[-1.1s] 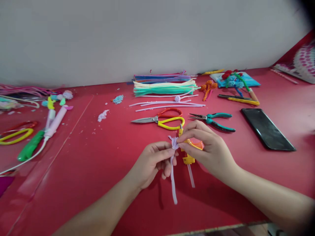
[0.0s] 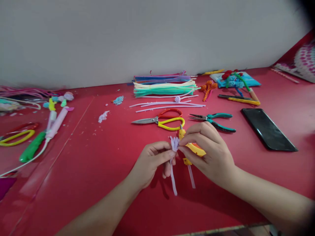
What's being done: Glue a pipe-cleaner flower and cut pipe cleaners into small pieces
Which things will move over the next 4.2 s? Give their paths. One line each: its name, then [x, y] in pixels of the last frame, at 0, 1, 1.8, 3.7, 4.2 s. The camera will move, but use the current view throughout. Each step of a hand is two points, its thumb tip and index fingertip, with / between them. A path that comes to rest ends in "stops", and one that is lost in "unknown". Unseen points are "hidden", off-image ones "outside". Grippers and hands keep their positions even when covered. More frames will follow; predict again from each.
lilac pipe-cleaner flower: [173, 150] [173, 150] [166, 143] [154, 135] [150, 134]
yellow hot glue gun: [190, 149] [190, 149] [187, 147] [190, 148] [184, 143]
left hand: [174, 151]/[176, 156] [174, 151]/[175, 158] [165, 145]/[169, 146] [156, 138]/[156, 142] [151, 136]/[153, 137]
right hand: [185, 148]/[181, 145] [185, 149]/[180, 146] [202, 156]/[194, 151] [182, 158]/[187, 157] [197, 150]/[190, 144]

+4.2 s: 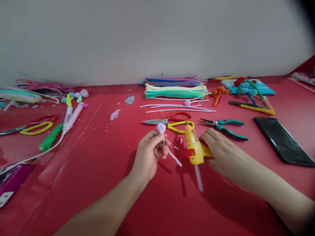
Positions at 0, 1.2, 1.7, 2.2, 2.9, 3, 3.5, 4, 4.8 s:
lilac pipe-cleaner flower: [162, 134] [174, 142] [183, 149] [184, 150] [183, 149] [183, 149] [183, 149] [184, 149] [168, 135]
yellow hot glue gun: [195, 146] [193, 155] [193, 155] [193, 155] [193, 155] [193, 155] [193, 155] [193, 155] [199, 136]
left hand: [164, 136]/[166, 137] [174, 143]/[176, 147] [184, 150]/[182, 156] [185, 151]/[183, 157] [184, 150]/[183, 158] [185, 151]/[183, 158] [184, 151]/[182, 157] [185, 151]/[183, 158] [169, 138]/[169, 142]
right hand: [208, 154]/[201, 148] [190, 147]/[184, 145] [197, 150]/[191, 137] [196, 151]/[189, 145] [196, 150]/[191, 148] [195, 150]/[191, 148] [197, 151]/[192, 148] [197, 150]/[192, 148] [207, 150]/[203, 140]

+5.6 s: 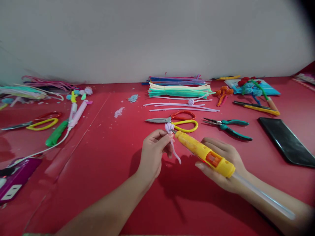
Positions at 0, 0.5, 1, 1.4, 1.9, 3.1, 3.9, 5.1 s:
lilac pipe-cleaner flower: [170, 133] [170, 133] [170, 133] [169, 132] [167, 131] [187, 145] [189, 146] [190, 145]
yellow hot glue gun: [204, 153] [204, 154] [203, 155] [199, 152] [180, 160] [195, 165] stops
left hand: [172, 135]/[170, 140] [171, 135]/[170, 140] [171, 135]/[170, 139] [170, 134]/[169, 139] [168, 133]/[168, 138] [188, 149]/[185, 154] [189, 153]/[188, 156] [187, 154]/[189, 157]
right hand: [198, 163]/[200, 160] [198, 161]/[201, 160] [196, 161]/[201, 161] [198, 159]/[204, 159] [194, 165]/[187, 156] [200, 147]/[195, 147] [201, 148]/[195, 150] [204, 149]/[198, 147]

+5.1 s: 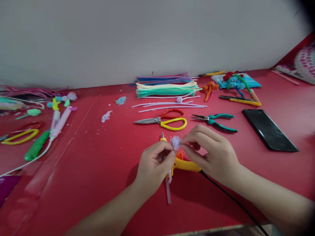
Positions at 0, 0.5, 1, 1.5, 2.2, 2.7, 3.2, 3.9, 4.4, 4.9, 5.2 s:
lilac pipe-cleaner flower: [175, 145] [175, 143] [175, 155] [172, 145] [172, 145] [169, 140] [145, 116] [136, 132] [133, 135] [126, 138] [126, 138]
yellow hot glue gun: [180, 164] [180, 164] [180, 164] [180, 164] [180, 164] [180, 164] [174, 160] [218, 151] stops
long lilac pipe cleaner: [165, 107] [165, 107] [165, 107] [165, 107] [165, 107] [165, 107] [165, 107] [165, 107] [163, 118] [160, 140] [144, 166]
left hand: [174, 153]/[176, 156] [172, 150]/[176, 150] [172, 161]/[178, 153] [167, 156]/[170, 155] [171, 156]/[170, 161] [167, 147]/[167, 151] [144, 127]/[146, 131] [133, 138]/[136, 140] [128, 140]/[133, 140] [118, 132]/[115, 122] [121, 126]/[136, 126]
right hand: [188, 148]/[182, 146] [194, 151]/[189, 148] [193, 160]/[189, 157] [191, 155]/[186, 151] [185, 152]/[180, 151] [189, 145]/[186, 141] [197, 161]/[180, 157] [172, 112]/[171, 109] [158, 93]/[159, 90] [159, 132]/[157, 132] [138, 159]/[141, 156]

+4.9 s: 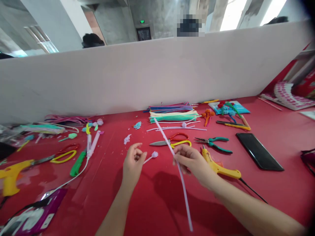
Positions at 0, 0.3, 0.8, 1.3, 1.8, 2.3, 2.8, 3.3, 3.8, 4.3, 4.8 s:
yellow hot glue gun: [216, 167] [216, 167] [216, 167] [217, 167] [230, 163] [230, 165] stops
scissors with yellow and red handles: [172, 142] [172, 142] [172, 142] [172, 142] [172, 142] [172, 142] [175, 142] [212, 181] [207, 183] stops
long lilac pipe cleaner: [176, 161] [166, 179] [176, 158] [177, 162] [182, 166] [182, 160] [156, 191] [168, 190] [168, 193] [169, 194] [171, 192]
left hand: [146, 154]/[143, 146] [154, 151]/[161, 151] [174, 159]/[175, 166] [177, 163]/[178, 169] [181, 166]/[183, 172] [183, 160]/[184, 166] [175, 160]/[178, 166] [178, 157]/[181, 163] [181, 159]/[183, 166] [181, 160]/[182, 168] [183, 159]/[184, 166]
right hand: [176, 156]/[175, 155] [163, 174]/[163, 172] [191, 149]/[187, 150] [235, 180]/[224, 163] [245, 158]/[230, 157] [210, 147]/[202, 145] [185, 146]/[185, 143] [217, 196]/[217, 196] [205, 189]/[214, 196] [206, 194]/[213, 199] [205, 187]/[212, 197]

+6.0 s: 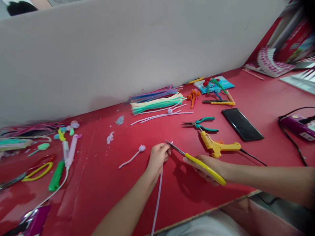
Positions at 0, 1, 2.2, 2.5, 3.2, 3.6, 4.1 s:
scissors with yellow and red handles: [190, 157] [179, 141] [191, 157] [191, 156] [189, 152] [182, 140] [184, 137]
long lilac pipe cleaner: [160, 187] [159, 194] [159, 185] [159, 184] [165, 189] [159, 192] [156, 190]
left hand: [171, 145]/[171, 151] [177, 154]/[179, 159] [167, 142]/[169, 146] [167, 142]/[169, 146] [171, 144]/[171, 148] [178, 153]/[179, 158] [174, 151]/[176, 156]
right hand: [183, 159]/[200, 171] [177, 152]/[183, 156] [187, 162]/[196, 170] [188, 162]/[196, 170] [185, 154]/[195, 165] [177, 150]/[187, 160] [178, 145]/[190, 155]

